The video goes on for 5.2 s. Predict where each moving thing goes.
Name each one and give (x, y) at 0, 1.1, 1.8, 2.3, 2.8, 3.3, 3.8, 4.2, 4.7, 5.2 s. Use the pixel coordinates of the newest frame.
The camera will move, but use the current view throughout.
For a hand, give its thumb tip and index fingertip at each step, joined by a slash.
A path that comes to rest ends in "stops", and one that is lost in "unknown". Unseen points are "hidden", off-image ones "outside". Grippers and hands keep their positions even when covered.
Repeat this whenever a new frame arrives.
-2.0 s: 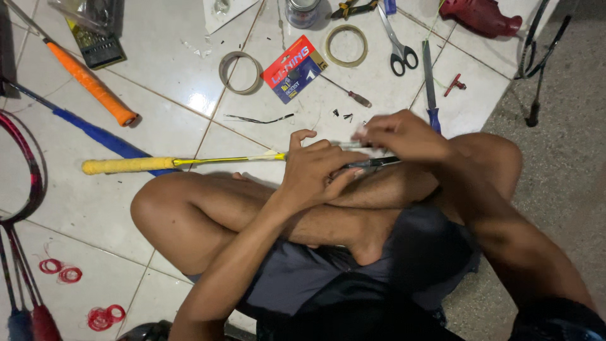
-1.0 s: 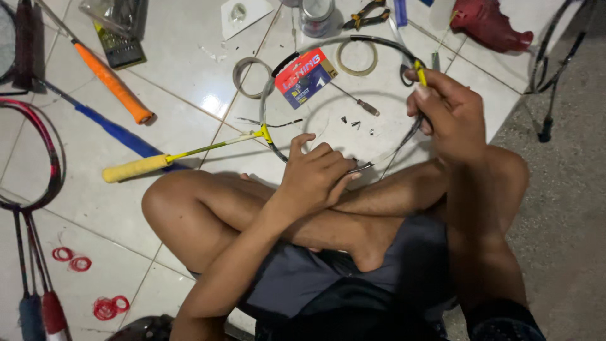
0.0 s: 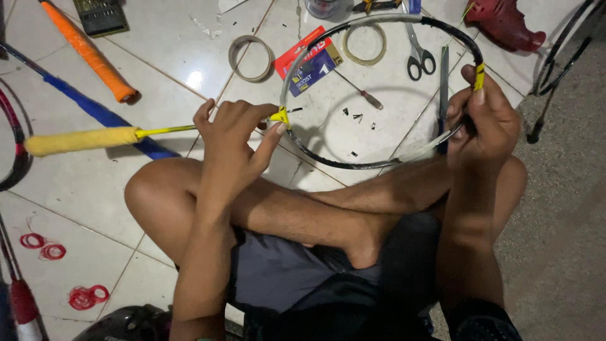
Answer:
unstrung badminton racket with yellow grip: (281, 116) (275, 117) (273, 116) (272, 121) (280, 78) (273, 55) (265, 47) (263, 51) (260, 55) (259, 59)
thin awl with brown handle: (361, 91) (361, 91) (361, 91) (361, 91) (361, 91) hidden hidden hidden hidden (344, 62)
left hand: (282, 126)/(279, 115) (284, 125)/(277, 104) (275, 126)/(267, 95) (272, 127)/(269, 108) (290, 82)/(282, 58) (267, 67)/(273, 48) (267, 56)/(261, 42) (265, 60)/(258, 47) (262, 66)/(257, 54) (261, 77)/(256, 62)
right hand: (476, 92)/(466, 70) (487, 115)/(472, 84) (484, 110)/(468, 79) (492, 122)/(484, 88) (430, 50)/(422, 40) (353, 75)/(348, 73) (344, 69)/(333, 60) (346, 70)/(340, 67) (341, 62)/(333, 59) (354, 70)/(348, 63)

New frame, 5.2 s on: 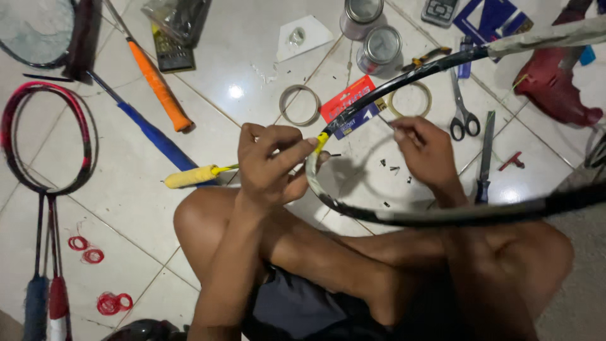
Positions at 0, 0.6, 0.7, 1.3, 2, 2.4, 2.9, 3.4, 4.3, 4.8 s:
unstrung badminton racket with yellow grip: (322, 140) (331, 167) (335, 168) (336, 173) (334, 171) (334, 172) (337, 175) (337, 173) (333, 145) (334, 140)
thin awl with brown handle: (391, 126) (384, 165) (382, 169) (384, 170) (386, 176) (386, 169) (385, 174) (390, 178) (374, 168) (367, 165)
left hand: (321, 156)/(319, 143) (319, 179)/(331, 177) (327, 175)/(326, 185) (331, 172)/(314, 200) (330, 177)/(331, 185) (331, 184)/(331, 185) (338, 177)/(336, 191) (331, 183)/(335, 184) (329, 159)/(332, 144) (330, 149)/(334, 135)
right hand: (400, 134)/(394, 127) (399, 174)/(392, 161) (402, 173)/(391, 171) (407, 175)/(394, 175) (400, 183)/(394, 177) (398, 180)/(391, 170) (402, 182)/(394, 176) (402, 184)/(394, 176) (376, 175)/(379, 166) (377, 180)/(384, 185)

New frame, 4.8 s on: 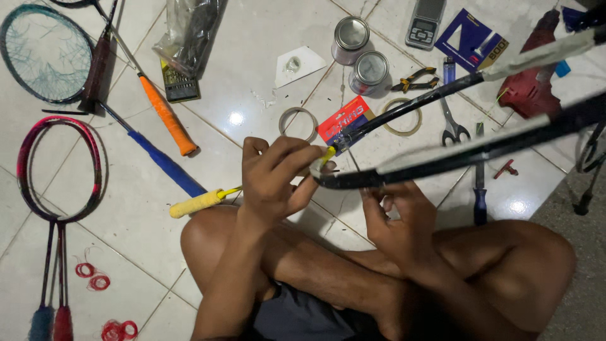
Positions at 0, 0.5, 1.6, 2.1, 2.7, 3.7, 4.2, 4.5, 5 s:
unstrung badminton racket with yellow grip: (329, 153) (328, 139) (329, 158) (331, 171) (336, 173) (328, 162) (327, 143) (328, 136) (329, 137)
thin awl with brown handle: (362, 177) (346, 171) (364, 174) (376, 174) (374, 177) (364, 178) (350, 171) (346, 172) (340, 176)
left hand: (325, 162)/(328, 150) (329, 141)/(324, 131) (320, 170)/(328, 165) (320, 186)/(331, 185) (332, 181)/(333, 188) (320, 178)/(328, 165) (327, 150)/(323, 134) (330, 142)/(320, 133) (331, 143)/(320, 136)
right hand: (373, 191)/(379, 195) (346, 175)/(353, 170) (363, 186)/(366, 176) (383, 183)/(382, 174) (384, 182)/(378, 175) (372, 187)/(366, 176) (350, 175)/(351, 173) (344, 175)/(348, 169) (338, 177)/(345, 171)

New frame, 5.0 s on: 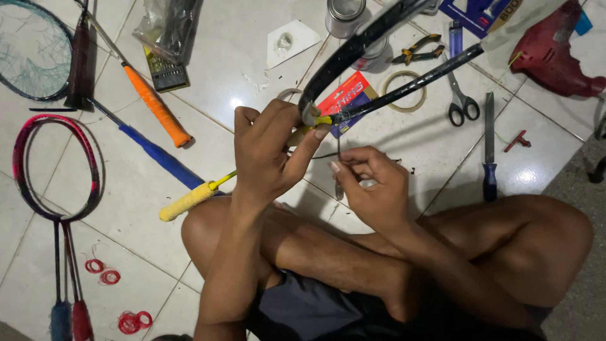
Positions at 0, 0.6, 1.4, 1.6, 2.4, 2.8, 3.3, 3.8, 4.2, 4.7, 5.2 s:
unstrung badminton racket with yellow grip: (323, 120) (329, 142) (312, 119) (315, 114) (326, 127) (340, 148) (358, 181) (360, 182) (359, 182) (359, 182) (355, 184)
thin awl with brown handle: (339, 161) (353, 167) (439, 158) (442, 166) (445, 179) (442, 175) (409, 195) (401, 193) (399, 193) (403, 191) (409, 193)
small black grommet: hidden hidden (414, 172) (414, 172) (414, 172) (418, 153) (381, 160) (370, 163) hidden hidden hidden
left hand: (326, 127)/(313, 120) (322, 159)/(328, 151) (323, 119)/(309, 119) (322, 117)/(313, 116) (333, 127)/(325, 126) (341, 155)/(336, 147) (351, 195)/(357, 185) (350, 187)/(355, 190) (351, 189)/(355, 191) (350, 190)/(355, 193) (347, 194)/(352, 192)
right hand: (337, 162)/(345, 155) (354, 168)/(359, 163) (444, 161)/(439, 158) (449, 170)/(443, 168) (448, 180)/(445, 182) (445, 186)/(448, 183) (416, 203)/(416, 202) (406, 205)/(407, 196) (406, 203)/(403, 195) (403, 200)/(403, 192) (414, 203)/(417, 199)

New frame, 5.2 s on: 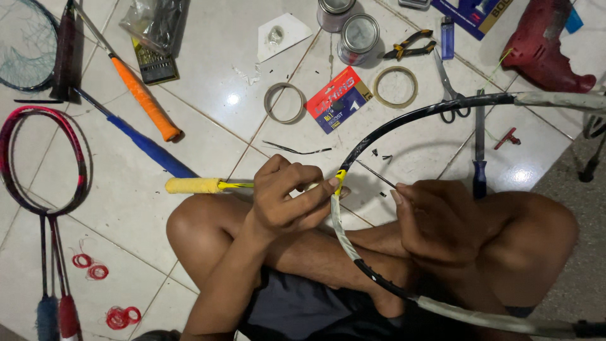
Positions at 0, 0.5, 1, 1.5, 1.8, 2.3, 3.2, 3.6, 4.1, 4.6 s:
unstrung badminton racket with yellow grip: (339, 177) (336, 178) (315, 110) (306, 108) (307, 114) (312, 159) stops
thin awl with brown handle: (394, 187) (396, 190) (378, 128) (370, 117) (374, 119) (368, 159) (359, 155) (359, 156) (363, 156) (361, 166)
left hand: (331, 188)/(336, 185) (333, 191)/(337, 183) (315, 122)/(314, 115) (306, 116)/(305, 112) (308, 126)/(304, 119) (309, 168)/(310, 166) (310, 172)/(309, 166) (311, 171)/(310, 172) (313, 175)/(314, 175) (311, 178)/(311, 170)
right hand: (398, 197)/(402, 193) (406, 197)/(411, 197) (381, 128)/(380, 124) (374, 120)/(371, 114) (379, 122)/(376, 118) (377, 165)/(374, 158) (370, 161)/(362, 157) (371, 163)/(362, 161) (374, 165)/(366, 161) (360, 172)/(360, 165)

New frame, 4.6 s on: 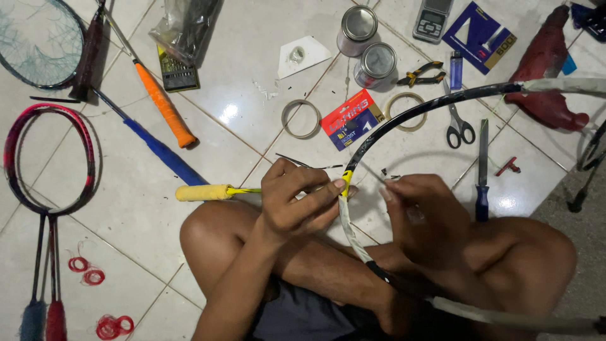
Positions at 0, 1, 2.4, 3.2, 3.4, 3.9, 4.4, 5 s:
unstrung badminton racket with yellow grip: (347, 178) (355, 183) (321, 137) (321, 142) (328, 142) (299, 152) (297, 161) (298, 162)
thin awl with brown handle: (386, 185) (392, 184) (422, 201) (415, 197) (421, 194) (386, 178) (345, 187) (334, 188)
small black grommet: (390, 213) (390, 213) (390, 213) (394, 214) (393, 206) (382, 144) (334, 146) hidden
left hand: (343, 193)/(344, 186) (348, 193)/(352, 194) (322, 141)/(323, 136) (330, 143)/(323, 141) (323, 147)/(320, 145) (307, 155)/(294, 150) (303, 169)/(287, 159) (304, 169)/(289, 160)
right hand: (384, 190)/(386, 183) (404, 191)/(400, 183) (428, 199)/(425, 202) (421, 193)/(416, 198) (425, 194)/(421, 193) (384, 199)/(394, 189) (344, 200)/(349, 194) (333, 201)/(337, 193)

